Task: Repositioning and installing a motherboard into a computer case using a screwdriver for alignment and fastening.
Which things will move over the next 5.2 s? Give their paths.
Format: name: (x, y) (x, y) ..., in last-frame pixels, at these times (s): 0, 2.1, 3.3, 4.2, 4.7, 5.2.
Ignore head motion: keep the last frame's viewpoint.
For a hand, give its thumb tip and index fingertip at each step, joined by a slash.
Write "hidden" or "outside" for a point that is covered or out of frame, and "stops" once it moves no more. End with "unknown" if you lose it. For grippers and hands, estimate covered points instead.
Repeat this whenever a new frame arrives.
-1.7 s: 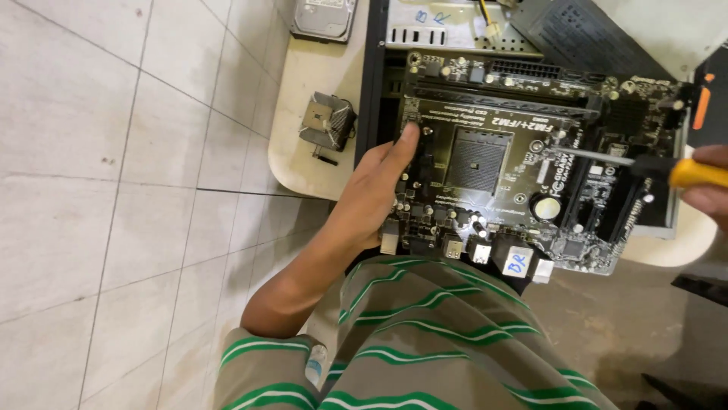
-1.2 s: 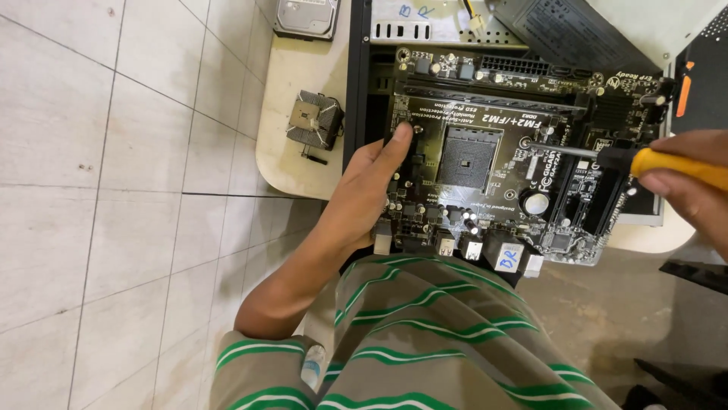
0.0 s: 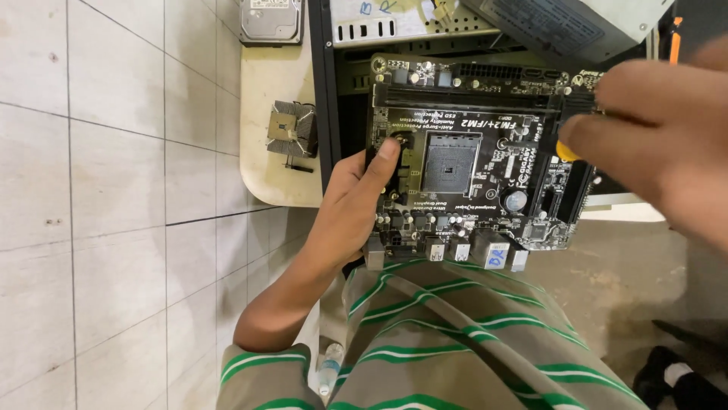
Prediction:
black Gigabyte motherboard: (478, 157) (435, 162) (446, 158) (453, 158) (449, 161) (443, 156)
yellow-handled screwdriver: (566, 148) (508, 137) hidden (497, 148) (497, 165) (483, 158)
left hand: (389, 147)/(408, 177) (349, 133)/(367, 141) (354, 140)/(383, 153) (360, 141)/(388, 156) (360, 141)/(387, 149) (354, 142)/(385, 151)
right hand: (615, 142)/(571, 121) (553, 134)/(500, 112) (550, 127)/(530, 80) (505, 151)/(492, 118) (511, 134)/(484, 121) (505, 143)/(493, 127)

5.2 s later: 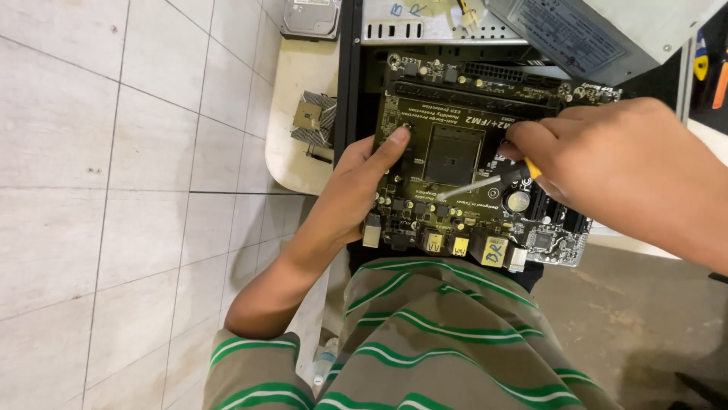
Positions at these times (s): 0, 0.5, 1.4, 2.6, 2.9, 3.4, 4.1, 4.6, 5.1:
black Gigabyte motherboard: (485, 162) (491, 162) (498, 165) (495, 165) (492, 179) (498, 176) (497, 183) (495, 180) (491, 177)
yellow-handled screwdriver: (523, 171) (525, 182) (529, 169) (533, 169) (546, 188) (550, 181) (552, 184) (564, 196) (552, 174)
right hand: (549, 160)/(539, 142) (564, 152)/(514, 127) (559, 173)/(542, 134) (562, 163)/(558, 149) (568, 170)/(536, 146) (572, 172)/(557, 154) (574, 193)/(544, 139) (575, 176)/(526, 149) (566, 168)/(543, 152)

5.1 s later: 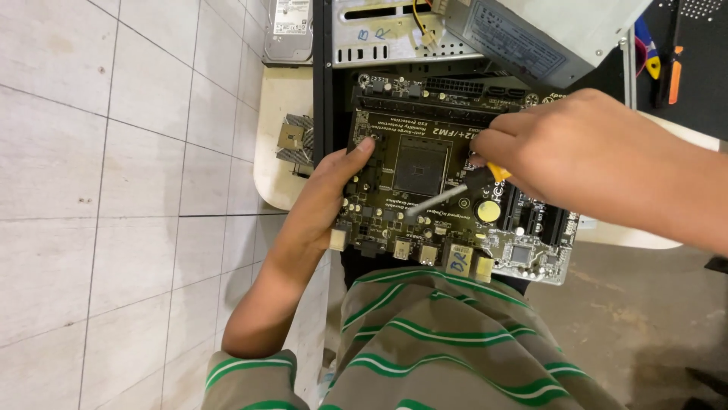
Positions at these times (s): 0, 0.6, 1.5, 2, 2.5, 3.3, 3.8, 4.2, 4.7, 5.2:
black Gigabyte motherboard: (457, 180) (456, 181) (457, 180) (459, 184) (433, 172) (296, 146) (313, 154) (299, 166) (268, 181) (380, 148)
yellow-handled screwdriver: (493, 174) (492, 174) (492, 169) (496, 183) (614, 205) (634, 179) (678, 165) stops
black plastic cooler bracket: hidden hidden hidden hidden hidden (473, 149) (473, 149) (453, 129) (523, 132) (587, 103)
left hand: (365, 146)/(390, 156) (362, 145)/(388, 159) (359, 143)/(387, 156) (361, 146)/(386, 158) (329, 140)/(339, 140) (183, 160)/(198, 150) (205, 170)/(223, 160) (196, 176)/(213, 164) (171, 190)/(191, 177) (267, 170)/(285, 164)
right hand: (523, 165)/(500, 152) (524, 171)/(510, 154) (538, 169)/(511, 148) (536, 182)/(480, 152) (618, 201)/(631, 196) (641, 187)/(643, 158) (525, 183)/(528, 177) (487, 143)/(485, 143) (538, 165)/(518, 120) (596, 152)/(571, 116)

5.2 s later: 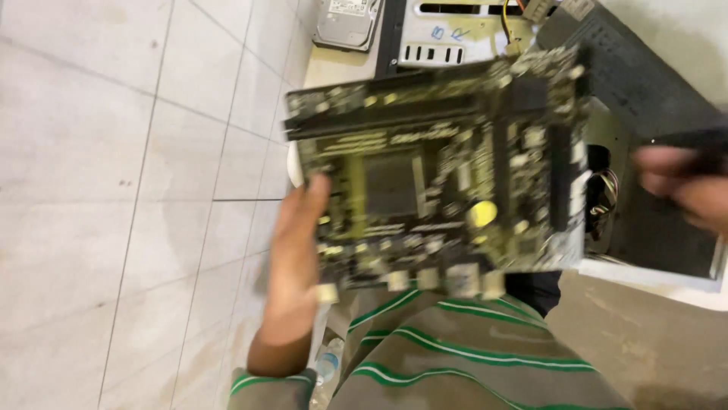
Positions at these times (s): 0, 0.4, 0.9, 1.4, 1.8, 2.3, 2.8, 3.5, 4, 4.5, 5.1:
black Gigabyte motherboard: (444, 177) (490, 191) (496, 207) (493, 176) (459, 130) (417, 83) (403, 84) (419, 97) (414, 109) (404, 89) (403, 99)
black plastic cooler bracket: (685, 150) (515, 192) (495, 220) (480, 176) (462, 34) (450, 10) (414, 99) (424, 105) (416, 114) (393, 100) (396, 112)
left hand: (314, 189)/(329, 177) (360, 213)/(388, 209) (365, 226)/(395, 221) (356, 163)/(377, 160) (320, 37)/(328, 120) outside/(293, 88) outside/(288, 84) (278, 71)/(264, 68) (301, 108)/(258, 55) (412, 157)/(406, 39) (411, 166)/(402, 50)
right hand: (683, 206)/(656, 161) (533, 219)/(540, 155) (512, 239)/(532, 202) (490, 187)/(508, 150) (445, 86)/(464, 23) (430, 48)/outside (674, 28)/outside (570, 95)/(584, 63) (550, 100)/(568, 73) (545, 92)/(561, 60) (535, 97)/(554, 68)

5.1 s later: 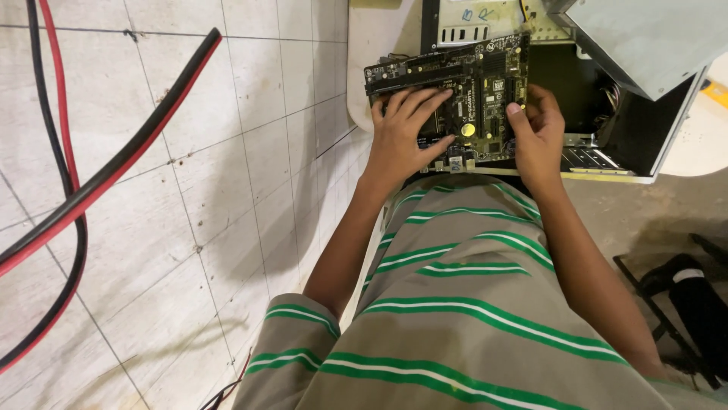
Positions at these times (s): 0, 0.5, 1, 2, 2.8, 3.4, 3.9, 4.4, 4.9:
black Gigabyte motherboard: (450, 107) (452, 106) (465, 104) (457, 107) (454, 109) (452, 109) (454, 108) (455, 102) (463, 106)
yellow-handled screwdriver: (713, 91) (713, 91) (713, 91) (713, 91) (713, 91) (713, 91) (713, 91) (713, 91) (722, 108)
right hand: (506, 106)/(519, 86) (536, 101)/(549, 96) outside outside (469, 107)/(462, 100) (464, 100)/(459, 95) (462, 103)/(466, 93) outside (721, 126)/outside

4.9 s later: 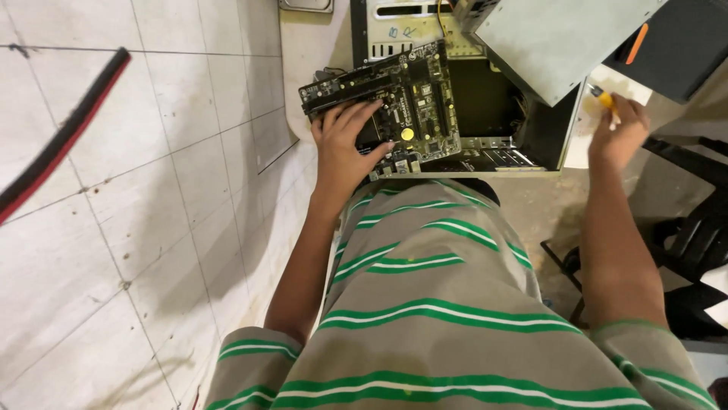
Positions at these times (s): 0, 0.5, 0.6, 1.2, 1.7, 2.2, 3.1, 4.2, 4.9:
yellow-handled screwdriver: (606, 100) (572, 122) (441, 142) (374, 130) (371, 133) (369, 134) (354, 146) hidden hidden
right hand: (606, 115)/(612, 96) (579, 141)/(579, 118) (501, 136)/(488, 112) (423, 108)/(411, 93) (419, 111)/(407, 94) (420, 111)/(406, 94) (412, 117)/(395, 104) (398, 110)/(432, 113) (419, 121)/(404, 112)

